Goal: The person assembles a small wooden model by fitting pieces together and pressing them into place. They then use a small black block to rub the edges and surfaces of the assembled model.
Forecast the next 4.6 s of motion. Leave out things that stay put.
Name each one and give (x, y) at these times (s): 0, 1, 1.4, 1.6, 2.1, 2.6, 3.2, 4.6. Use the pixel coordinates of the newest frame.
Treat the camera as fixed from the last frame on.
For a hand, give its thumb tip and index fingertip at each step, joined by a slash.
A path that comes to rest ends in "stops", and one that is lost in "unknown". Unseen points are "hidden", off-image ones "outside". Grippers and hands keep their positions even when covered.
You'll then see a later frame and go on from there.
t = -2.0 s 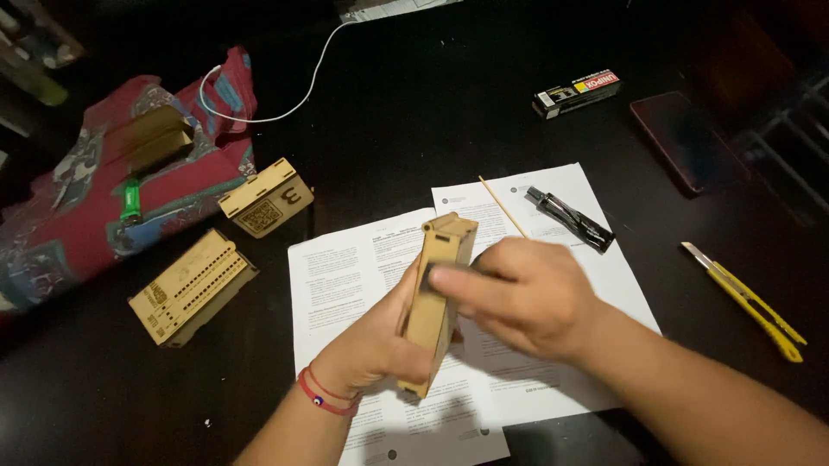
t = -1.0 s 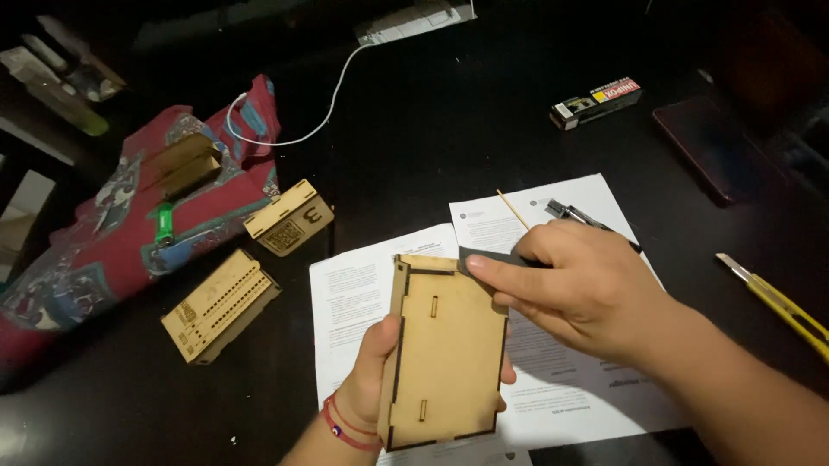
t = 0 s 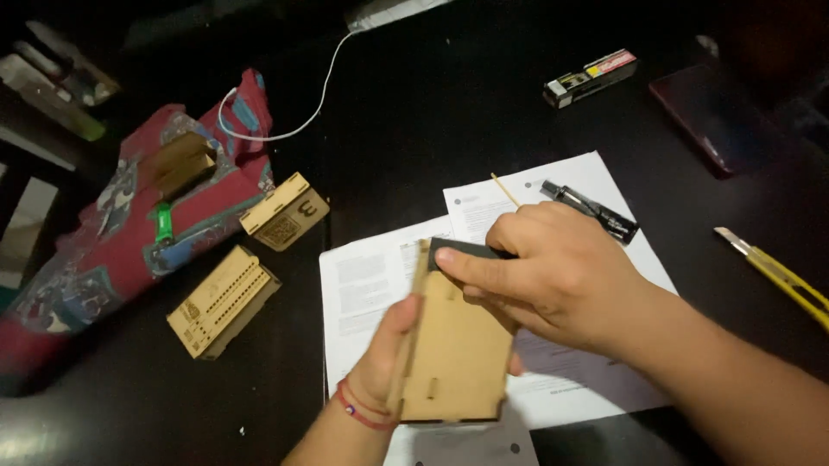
flat laser-cut wooden box: (453, 339) (440, 340) (444, 352) (438, 353) (401, 323) (421, 319) (442, 310) (461, 331)
black sandpaper piece: (460, 251) (534, 207) (523, 224) (514, 240) (480, 278) (521, 201) (445, 277) (442, 281)
left hand: (415, 300)/(503, 302) (396, 359)/(467, 258) (396, 371)/(486, 279) (380, 361)/(486, 296) (330, 309)/(452, 273) (357, 293)/(474, 257) (449, 339)/(459, 260) (486, 374)/(456, 252)
right hand: (474, 290)/(443, 259) (557, 178)/(544, 178) (548, 188)/(525, 203) (530, 198)/(548, 234) (490, 269)/(451, 225) (527, 216)/(511, 167) (462, 294)/(445, 262) (463, 310)/(445, 280)

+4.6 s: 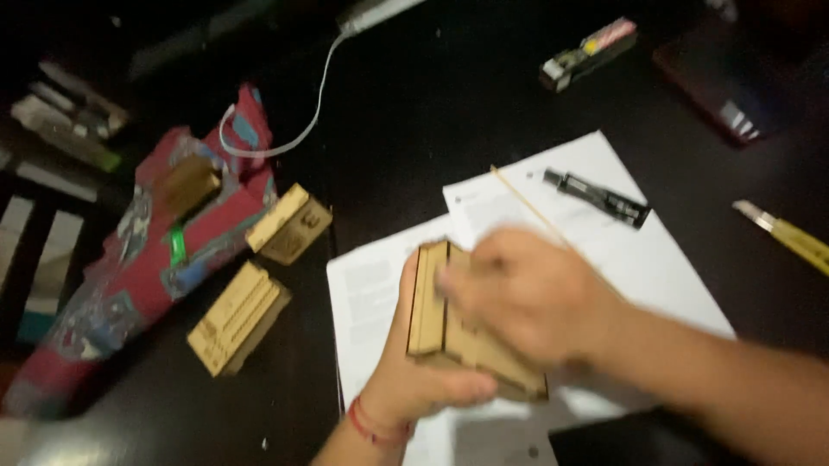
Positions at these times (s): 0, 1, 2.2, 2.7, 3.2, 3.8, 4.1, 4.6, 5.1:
flat laser-cut wooden box: (464, 330) (469, 325) (467, 334) (449, 321) (463, 331) (449, 334) (431, 332) (410, 301) (415, 288)
black sandpaper piece: (447, 278) (483, 268) (482, 286) (473, 345) (475, 276) (485, 269) (466, 302) (465, 308) (470, 295)
left hand: (489, 374)/(457, 249) (489, 372)/(457, 256) (482, 380)/(456, 261) (487, 376)/(447, 257) (477, 374)/(448, 255) (485, 408)/(439, 254) (469, 382)/(418, 254) (444, 316)/(371, 256) (449, 324)/(386, 236)
right hand: (470, 307)/(450, 277) (504, 298)/(463, 284) (510, 313)/(469, 303) (511, 345)/(465, 344) (505, 311)/(461, 302) (510, 308)/(476, 277) (499, 338)/(458, 311) (489, 333)/(466, 304) (470, 310)/(461, 288)

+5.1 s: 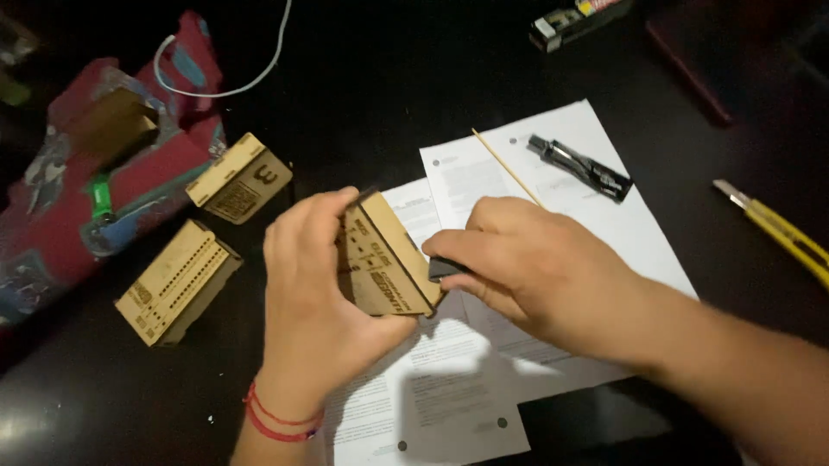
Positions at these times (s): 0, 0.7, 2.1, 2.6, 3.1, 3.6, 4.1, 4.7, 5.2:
flat laser-cut wooden box: (386, 259) (424, 266) (400, 292) (336, 286) (358, 287) (416, 282) (418, 294) (414, 267) (415, 275)
black sandpaper piece: (447, 268) (447, 242) (508, 223) (480, 233) (464, 242) (453, 268) (462, 285) (452, 315) (427, 201)
left hand: (421, 300)/(354, 198) (443, 318)/(395, 205) (454, 359)/(378, 207) (225, 291)/(342, 176) (259, 260)/(375, 195) (364, 238)/(426, 229) (375, 235)/(433, 241) (369, 222)/(412, 215) (375, 220)/(415, 215)
right hand: (446, 285)/(436, 261) (471, 256)/(458, 237) (512, 234)/(498, 229) (496, 237)/(456, 214) (490, 258)/(442, 203) (486, 290)/(447, 227) (481, 306)/(435, 296) (414, 337)/(463, 349) (481, 234)/(422, 207)

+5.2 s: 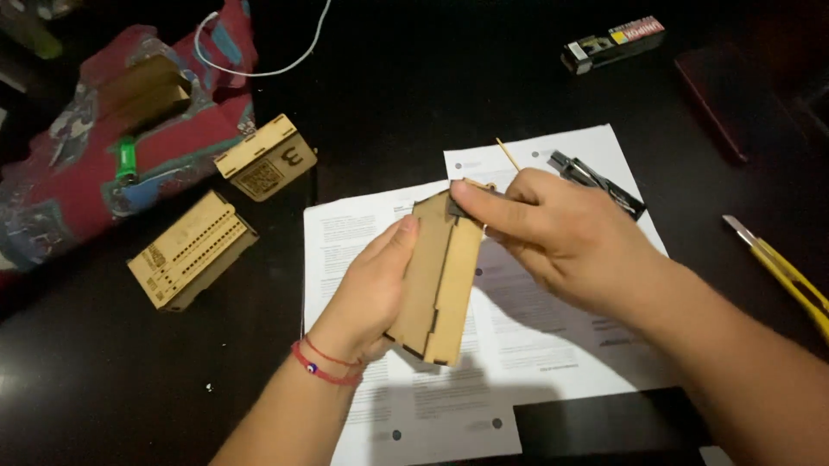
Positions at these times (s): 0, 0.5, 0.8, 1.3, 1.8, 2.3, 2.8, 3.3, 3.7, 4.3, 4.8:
flat laser-cut wooden box: (438, 274) (434, 264) (390, 217) (371, 203) (350, 218) (319, 246) (324, 237) (371, 249) (437, 217) (450, 229) (447, 247)
black sandpaper piece: (460, 205) (460, 210) (468, 235) (509, 233) (478, 233) (423, 310) (413, 317) (476, 278) (583, 211) (559, 172) (551, 181)
left hand: (408, 216)/(443, 217) (401, 211)/(437, 214) (335, 191)/(365, 181) (308, 206)/(315, 180) (362, 277)/(360, 195) (290, 283)/(319, 189) (296, 268)/(338, 191) (321, 241)/(404, 198) (399, 236)/(385, 185) (420, 270)/(393, 180) (454, 346)/(350, 168)
right hand: (506, 243)/(455, 210) (501, 279)/(449, 235) (499, 256)/(463, 225) (522, 242)/(509, 175) (493, 260)/(476, 196) (465, 315)/(418, 295) (427, 310)/(459, 324) (459, 302)/(457, 240) (517, 246)/(541, 225) (547, 186)/(521, 216) (537, 201)/(513, 252)

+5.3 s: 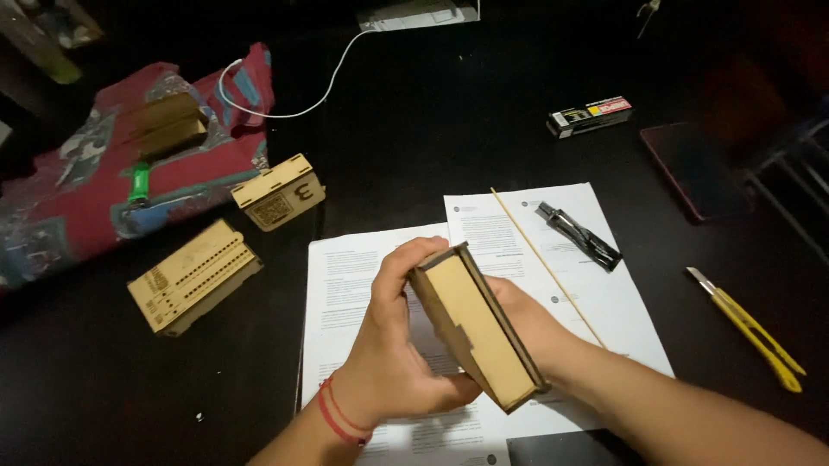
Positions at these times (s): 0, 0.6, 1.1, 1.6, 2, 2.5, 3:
flat laser-cut wooden box: (477, 326) (452, 297) (444, 268) (457, 287) (439, 265) (453, 262) (436, 244)
black sandpaper piece: (523, 234) (509, 249) (572, 268) (565, 246) (522, 231) (410, 316) (436, 259)
left hand: (481, 372)/(433, 249) (468, 327)/(401, 242) (435, 278)/(417, 264) (439, 323)/(429, 271) (432, 292)/(416, 252) (429, 284)/(429, 253) (429, 267)/(423, 245)
right hand: (445, 304)/(455, 315) (526, 269)/(474, 228) (518, 275)/(516, 245) (541, 252)/(534, 191) (540, 256)/(534, 193) (457, 335)/(426, 280) (458, 325)/(422, 266)

